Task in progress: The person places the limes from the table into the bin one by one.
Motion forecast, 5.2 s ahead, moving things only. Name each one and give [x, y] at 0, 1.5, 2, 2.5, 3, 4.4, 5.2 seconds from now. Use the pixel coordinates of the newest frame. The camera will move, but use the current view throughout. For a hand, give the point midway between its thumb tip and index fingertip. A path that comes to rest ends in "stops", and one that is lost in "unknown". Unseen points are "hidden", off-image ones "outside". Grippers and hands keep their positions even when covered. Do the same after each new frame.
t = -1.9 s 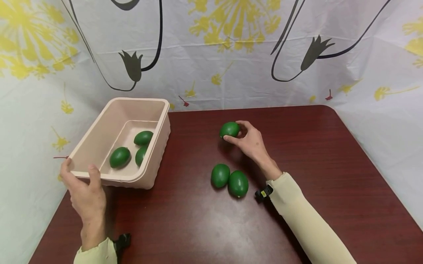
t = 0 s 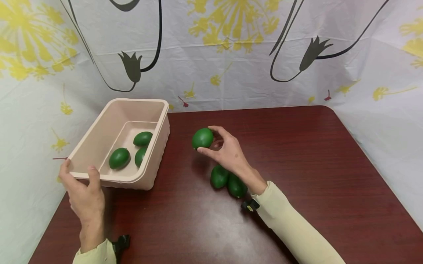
green lime: [203, 139] [187, 146] [182, 147] [177, 148] [175, 148] [162, 151] [157, 149]
right hand: [207, 139] [191, 147] [187, 147] [182, 149] [180, 148] [167, 151] [162, 149]

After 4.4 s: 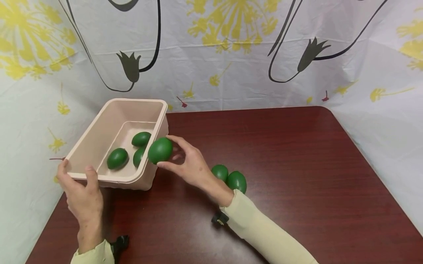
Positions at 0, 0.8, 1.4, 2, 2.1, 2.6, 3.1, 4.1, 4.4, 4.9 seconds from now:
green lime: [161, 151] [155, 149] [150, 149] [147, 149] [146, 149] [141, 149] [137, 149] [135, 166] stops
right hand: [166, 151] [161, 150] [156, 150] [152, 150] [152, 150] [147, 150] [144, 149] [155, 149] [165, 148] [180, 148]

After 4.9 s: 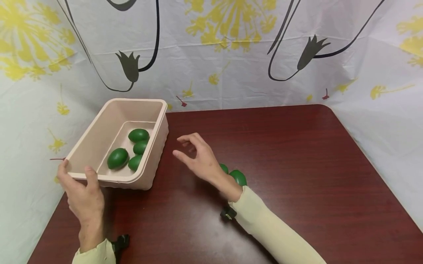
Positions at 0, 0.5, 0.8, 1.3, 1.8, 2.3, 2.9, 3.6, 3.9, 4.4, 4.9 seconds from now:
green lime: [223, 169] [223, 169] [223, 169] [223, 169] [223, 169] [223, 169] [223, 169] [223, 169] [223, 169] [221, 177] [222, 178]
right hand: [180, 147] [187, 149] [191, 149] [197, 151] [204, 154] [209, 159] [215, 164] [218, 170] [220, 173] stops

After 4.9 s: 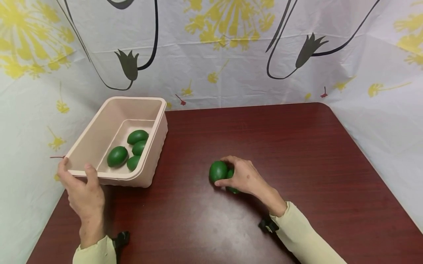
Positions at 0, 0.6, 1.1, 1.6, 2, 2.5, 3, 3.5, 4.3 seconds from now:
green lime: [219, 172] [217, 161] [213, 156] [206, 155] [202, 154] [199, 154] [196, 154] [190, 152] [182, 151]
right hand: [221, 171] [221, 161] [217, 157] [210, 156] [205, 157] [203, 156] [199, 156] [194, 154] [187, 153]

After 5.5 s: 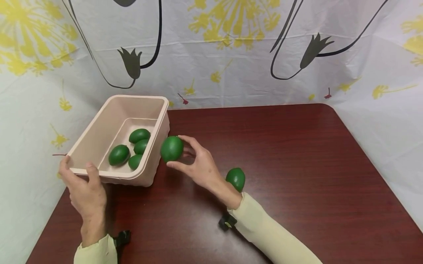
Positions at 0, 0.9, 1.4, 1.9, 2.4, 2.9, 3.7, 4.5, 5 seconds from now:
green lime: [172, 150] [163, 148] [157, 147] [154, 145] [149, 144] [145, 143] [141, 149] hidden hidden
right hand: [177, 151] [167, 149] [162, 148] [158, 146] [155, 145] [152, 145] [155, 149] [183, 151] [198, 152]

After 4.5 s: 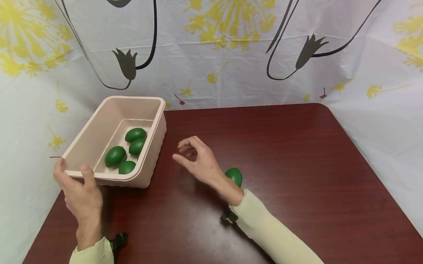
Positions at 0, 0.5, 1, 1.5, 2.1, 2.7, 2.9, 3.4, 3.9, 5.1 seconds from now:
right hand: [179, 153] [195, 153] [207, 154] [216, 158] [221, 160] [227, 163] [228, 164] [231, 171] [233, 176] [235, 175]

